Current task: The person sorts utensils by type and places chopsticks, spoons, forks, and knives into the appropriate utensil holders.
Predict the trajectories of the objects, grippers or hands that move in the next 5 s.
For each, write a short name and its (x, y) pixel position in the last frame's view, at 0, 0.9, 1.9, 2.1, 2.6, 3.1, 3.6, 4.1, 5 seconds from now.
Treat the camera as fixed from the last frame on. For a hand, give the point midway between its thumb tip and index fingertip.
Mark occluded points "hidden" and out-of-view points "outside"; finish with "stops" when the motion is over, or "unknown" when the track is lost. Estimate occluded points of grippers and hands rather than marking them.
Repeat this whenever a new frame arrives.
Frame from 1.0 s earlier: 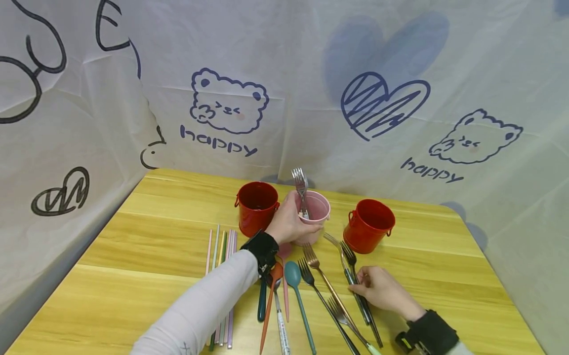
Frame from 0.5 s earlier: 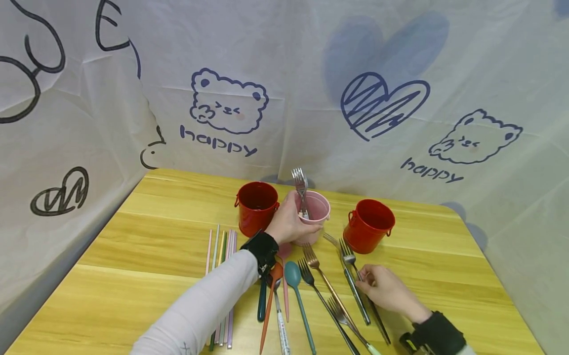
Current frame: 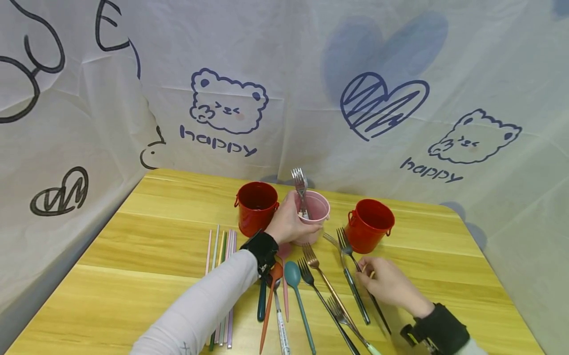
black fork: (365, 280) (352, 226) (337, 162) (326, 178) (310, 195) stops
right hand: (351, 270) (341, 221) (326, 167) (320, 177) (322, 199) (326, 214) (330, 234) (338, 247) (339, 263)

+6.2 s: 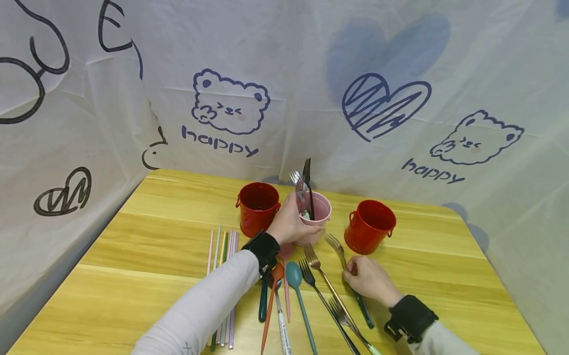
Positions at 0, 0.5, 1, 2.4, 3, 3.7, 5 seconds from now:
teal-handled silver fork: (350, 279) (354, 278) (356, 275) (352, 248) (346, 232) (345, 193) (306, 201)
right hand: (342, 269) (344, 268) (345, 265) (342, 237) (337, 224) (337, 188) (328, 197)

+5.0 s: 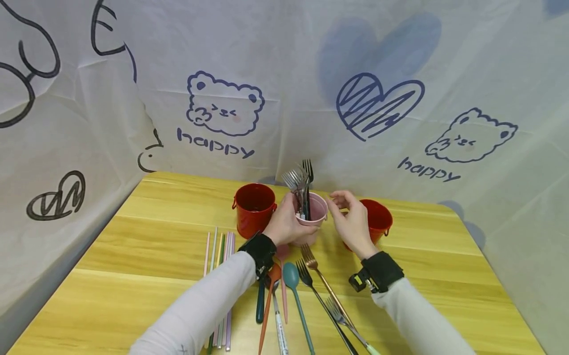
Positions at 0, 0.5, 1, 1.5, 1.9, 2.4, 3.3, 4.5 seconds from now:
gold fork: (329, 290) (329, 290) (329, 290) (329, 290) (329, 290) (329, 290) (334, 290) (346, 274)
right hand: (325, 197) (322, 222) (318, 244) (320, 258) (321, 269) (321, 274) (323, 275) (336, 255)

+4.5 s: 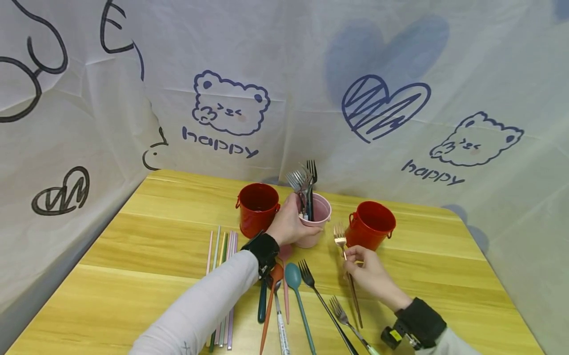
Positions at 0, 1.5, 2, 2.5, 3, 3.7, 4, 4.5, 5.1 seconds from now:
gold fork: (349, 276) (342, 174) (330, 182) (299, 211) stops
right hand: (339, 256) (336, 169) (327, 175) (327, 195) (329, 211) (327, 250) (325, 262) (336, 299) (344, 316)

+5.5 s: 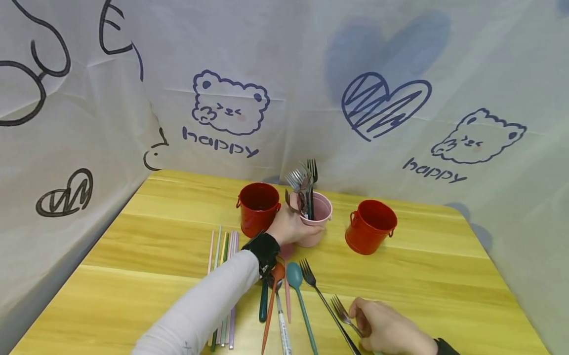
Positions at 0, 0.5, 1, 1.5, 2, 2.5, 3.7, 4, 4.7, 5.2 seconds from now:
small fork with pale green handle: (359, 331) (361, 332) (365, 328) (368, 315) (357, 276) (346, 237) (322, 194) (326, 203) stops
right hand: (352, 325) (359, 330) (359, 325) (346, 303) (339, 264) (331, 228) (322, 181) (325, 193) (329, 222) (331, 245)

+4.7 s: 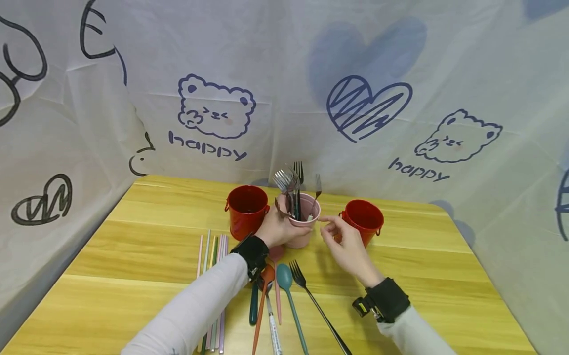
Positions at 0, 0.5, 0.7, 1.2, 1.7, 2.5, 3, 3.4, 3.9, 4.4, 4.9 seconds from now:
black fork: (319, 309) (319, 309) (319, 309) (319, 309) (319, 307) (324, 306) (330, 305) (337, 303) (340, 278) (342, 239) (336, 192)
right hand: (317, 223) (319, 246) (320, 254) (315, 280) (311, 294) (316, 297) (318, 294) (322, 289) (327, 266) (331, 231) (328, 188)

